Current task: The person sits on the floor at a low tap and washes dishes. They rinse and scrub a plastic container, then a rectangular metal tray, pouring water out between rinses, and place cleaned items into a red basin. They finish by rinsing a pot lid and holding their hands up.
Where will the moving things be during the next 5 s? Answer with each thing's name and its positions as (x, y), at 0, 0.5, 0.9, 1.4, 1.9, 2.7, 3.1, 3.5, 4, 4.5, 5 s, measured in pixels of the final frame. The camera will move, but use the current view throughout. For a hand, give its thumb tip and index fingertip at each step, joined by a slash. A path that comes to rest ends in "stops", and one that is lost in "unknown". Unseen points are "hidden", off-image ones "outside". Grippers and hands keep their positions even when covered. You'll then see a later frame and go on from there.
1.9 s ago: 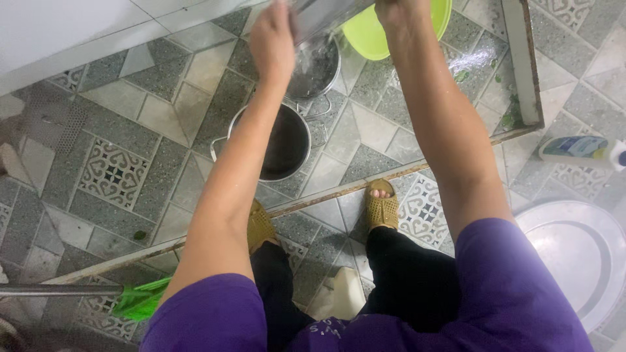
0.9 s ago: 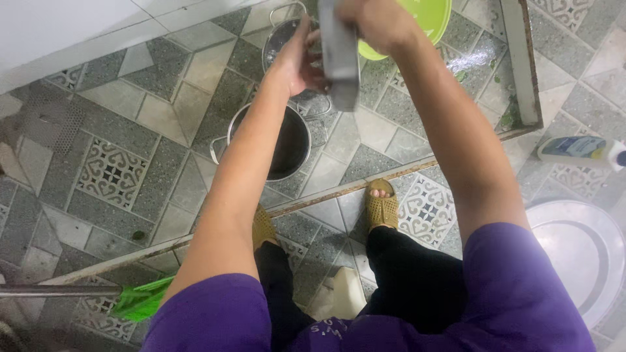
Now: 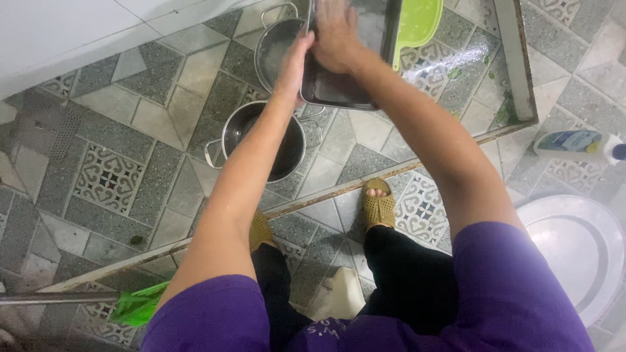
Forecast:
rectangular metal tray: (350, 47) (336, 36) (340, 35) (348, 60) (332, 64) (330, 53) (338, 75) (338, 95) (340, 62) (342, 53) (331, 39)
left hand: (308, 20)/(326, 18) (302, 6)/outside (318, 10)/outside (330, 36)/(327, 11) (306, 51)/(317, 20) (305, 47)/(301, 9) (314, 67)/(325, 49) (315, 77)/(330, 64) (312, 57)/(322, 29) (319, 19)/(315, 15) (293, 3)/outside
right hand: (305, 35)/outside (303, 105)/(306, 84) (336, 63)/(341, 24) unknown

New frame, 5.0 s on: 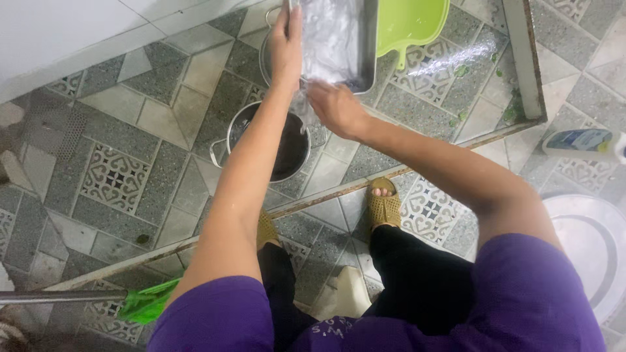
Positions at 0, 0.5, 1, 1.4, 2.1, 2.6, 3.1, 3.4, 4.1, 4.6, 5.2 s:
rectangular metal tray: (335, 37) (322, 49) (281, 53) (247, 59) (356, 113) (454, 160) (457, 219) (529, 296) outside outside outside
left hand: (297, 0)/outside (297, 35)/(301, 28) (245, 42)/(234, 3) (216, 41)/(202, 11) (336, 113)/(349, 111) (408, 97)/(408, 23) (359, 95)/(322, 62) (463, 256)/(482, 194) outside outside outside

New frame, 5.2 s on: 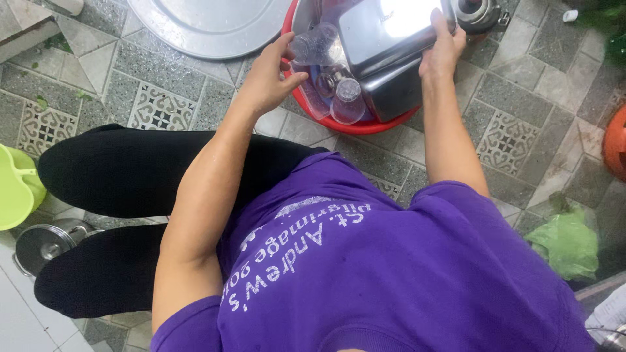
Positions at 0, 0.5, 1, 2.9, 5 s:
rectangular metal tray: (394, 29) (389, 22) (388, 12) hidden hidden
glass pot lid: (46, 251) (46, 251) (46, 251) outside outside
left hand: (309, 76)/(294, 26) (307, 76)/(292, 28) (302, 74)/(287, 28) outside outside
right hand: (437, 4)/(445, 2) (421, 8)/outside (407, 16)/outside outside unknown

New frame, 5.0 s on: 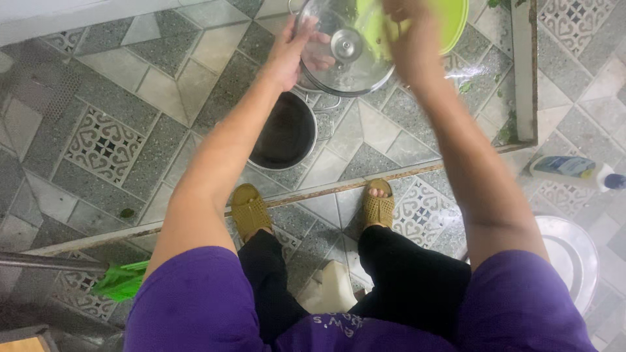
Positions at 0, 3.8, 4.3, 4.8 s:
glass pot lid: (346, 45) (359, 44) (352, 41) (379, 32)

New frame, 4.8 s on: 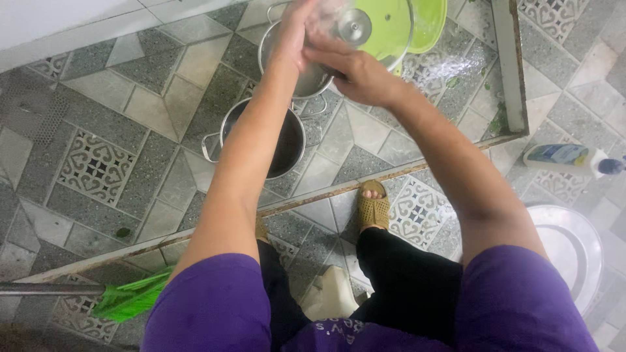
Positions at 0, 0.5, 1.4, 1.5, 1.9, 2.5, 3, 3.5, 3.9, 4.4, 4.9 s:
glass pot lid: (354, 27) (378, 24) (341, 53) (335, 53) (322, 62) (357, 55) (408, 146) (412, 229) (414, 241) (405, 210) (358, 183)
left hand: outside outside (304, 21)/(313, 27) (308, 16)/(311, 22) (308, 26)/(309, 22) (347, 31)/(354, 26) (375, 135)/(379, 125) (329, 206)/(360, 163) (359, 205)/(332, 133) (339, 177)/(342, 156) (317, 151)/(317, 133)
right hand: (326, 75)/(299, 44) (322, 32)/outside (363, 44)/outside (357, 47)/outside unknown

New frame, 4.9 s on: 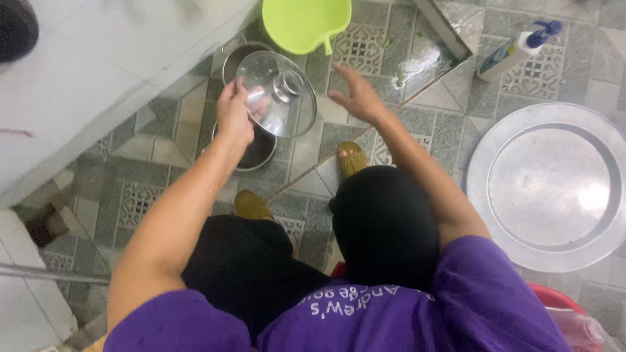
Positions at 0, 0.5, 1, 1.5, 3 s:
glass pot lid: (277, 94) (250, 108) (263, 106) stops
left hand: (242, 83)/(242, 75) (219, 110)/(220, 106) (253, 111)/(241, 126) (317, 94)/(285, 61) (325, 109)/(287, 58)
right hand: (327, 93)/(333, 62) (303, 102)/(306, 76) (307, 104)/(303, 62) (314, 109)/(316, 60) (322, 108)/(341, 52)

